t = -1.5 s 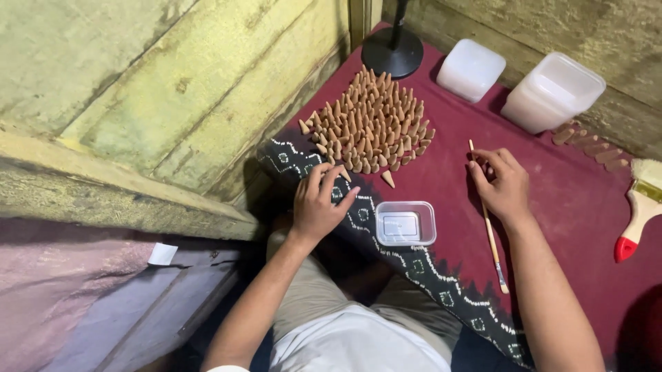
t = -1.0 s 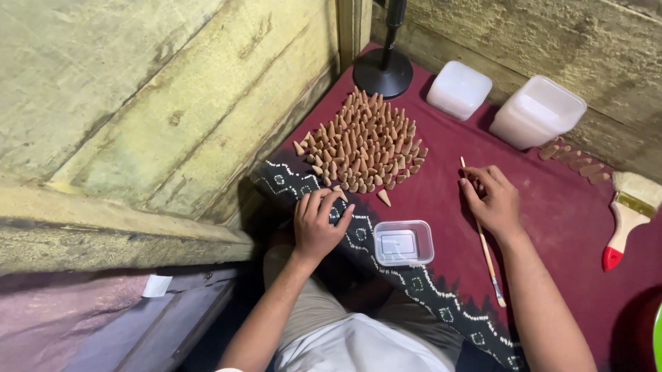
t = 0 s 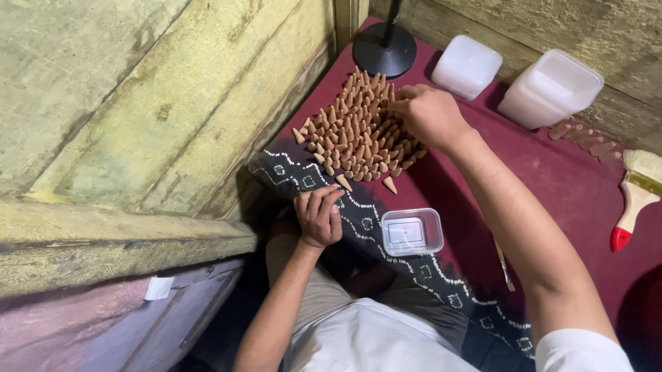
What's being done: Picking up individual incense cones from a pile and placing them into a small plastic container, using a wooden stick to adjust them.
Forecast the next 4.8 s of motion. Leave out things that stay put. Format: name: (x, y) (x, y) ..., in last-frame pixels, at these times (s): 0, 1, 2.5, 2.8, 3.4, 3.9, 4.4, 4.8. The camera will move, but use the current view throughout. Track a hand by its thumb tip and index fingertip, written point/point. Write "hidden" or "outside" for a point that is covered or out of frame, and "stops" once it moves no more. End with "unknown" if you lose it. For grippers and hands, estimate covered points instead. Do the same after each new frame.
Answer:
pair of brown incense cones: (394, 106) (415, 155) (417, 219) stops
brown incense cone: hidden hidden hidden hidden hidden (393, 145) (408, 156) (412, 223)
left hand: (334, 207)/(345, 193) (335, 208)/(346, 193) (338, 198)/(343, 191) (371, 174)/(375, 167) (378, 160)/(384, 154) (381, 156)/(390, 152) (398, 158)/(401, 162) (406, 220)/(411, 223)
right hand: (398, 114)/(392, 111) (427, 153)/(421, 157) (441, 214)/(441, 211) (455, 195)/(453, 191) (459, 195)/(456, 192) (459, 196)/(455, 192) stops

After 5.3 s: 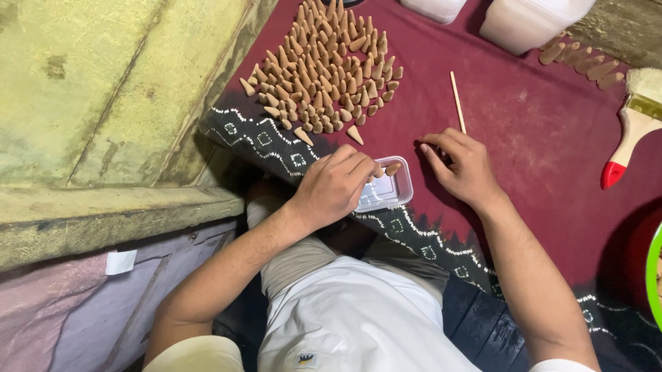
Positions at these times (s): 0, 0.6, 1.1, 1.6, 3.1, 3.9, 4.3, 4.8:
left hand: (370, 171)/(368, 177) (372, 173)/(371, 163) (375, 180)/(373, 162) (355, 129)/(353, 120) (357, 176)/(358, 176) (341, 115)/(343, 112) (339, 98)/(345, 100) (330, 87)/(341, 73)

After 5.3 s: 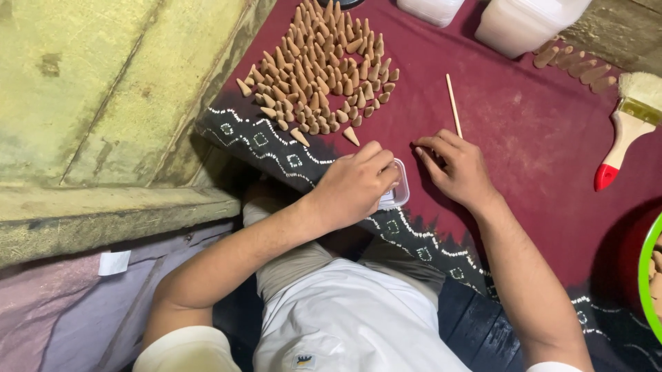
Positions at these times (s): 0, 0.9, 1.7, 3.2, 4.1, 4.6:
brown incense cone: (360, 122) (392, 182) stops
pair of brown incense cones: hidden hidden hidden hidden (324, 98) (335, 88)
left hand: (390, 178)/(388, 180) (389, 174)/(385, 178) (381, 179)/(376, 181) (309, 103)/(320, 93) (314, 101)/(325, 95) (330, 87)/(331, 78)

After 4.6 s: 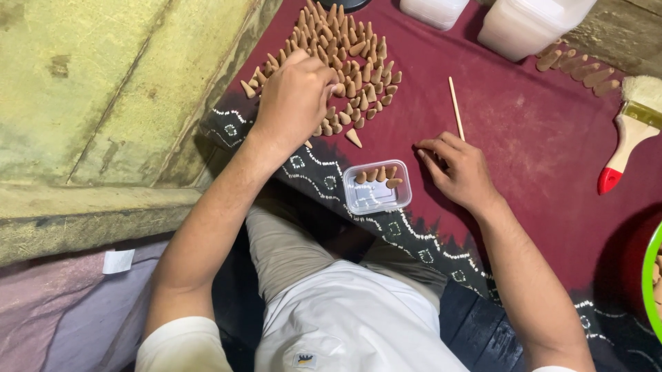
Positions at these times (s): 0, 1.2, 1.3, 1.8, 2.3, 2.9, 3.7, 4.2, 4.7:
small clear plastic container: (378, 188) (378, 188) (378, 188) (378, 188) (367, 203) (368, 201) (369, 198) (371, 187) (371, 182)
pair of brown incense cones: (337, 90) (381, 186) (380, 187) (378, 184) (373, 174) stops
left hand: (332, 88)/(334, 79) (383, 185)/(386, 181) (384, 185)/(387, 181) (376, 181)/(383, 176) (362, 222)/(355, 163) (366, 203)/(346, 151) (363, 198)/(345, 150) (362, 195)/(343, 148) (362, 195)/(342, 146)
right hand: (419, 153)/(417, 146) (420, 153)/(417, 147) (419, 153)/(417, 146) (420, 152)/(416, 144) (417, 152)/(415, 146) (414, 154)/(412, 146) (413, 158)/(408, 147) (405, 176)/(404, 164) (401, 184)/(405, 171)

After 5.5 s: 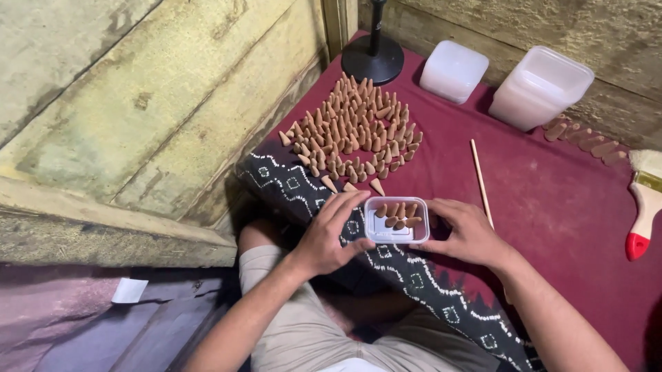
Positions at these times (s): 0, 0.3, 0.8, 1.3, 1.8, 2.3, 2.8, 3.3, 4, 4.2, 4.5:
brown incense cone: hidden hidden (376, 137) (377, 139) hidden hidden hidden (382, 225) stops
left hand: (378, 245)/(369, 194) (352, 150)/(359, 144) (375, 143)/(378, 140) (375, 136)/(376, 137) (380, 212)/(386, 212) (375, 219)/(380, 215) (380, 221)/(383, 217) (375, 221)/(366, 215) (384, 226)/(383, 219) (380, 203)/(383, 195) (365, 141)/(380, 132)

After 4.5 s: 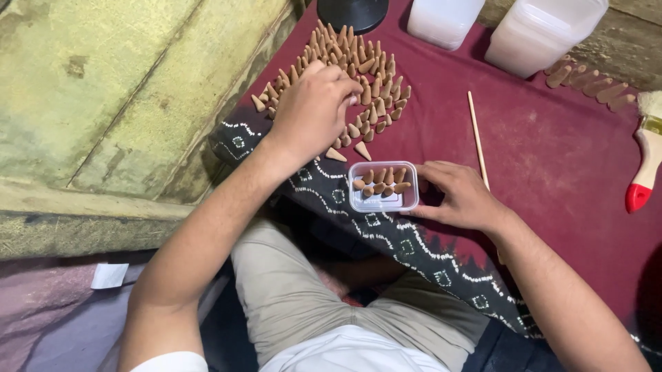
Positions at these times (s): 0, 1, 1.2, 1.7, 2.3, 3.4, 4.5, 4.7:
brown incense cone: hidden hidden hidden hidden hidden (360, 91) (374, 191) (379, 202)
left hand: (345, 99)/(362, 88) (375, 181)/(363, 187) (374, 181)/(364, 186) (380, 184)/(365, 183) (325, 170)/(324, 169) (314, 199)/(326, 183) stops
right hand: (404, 216)/(403, 169) (405, 213)/(405, 174) (405, 212)/(404, 173) (408, 209)/(405, 175) (414, 186)/(405, 164) (359, 94)/(360, 91) (391, 186)/(382, 190) (396, 198)/(393, 200)

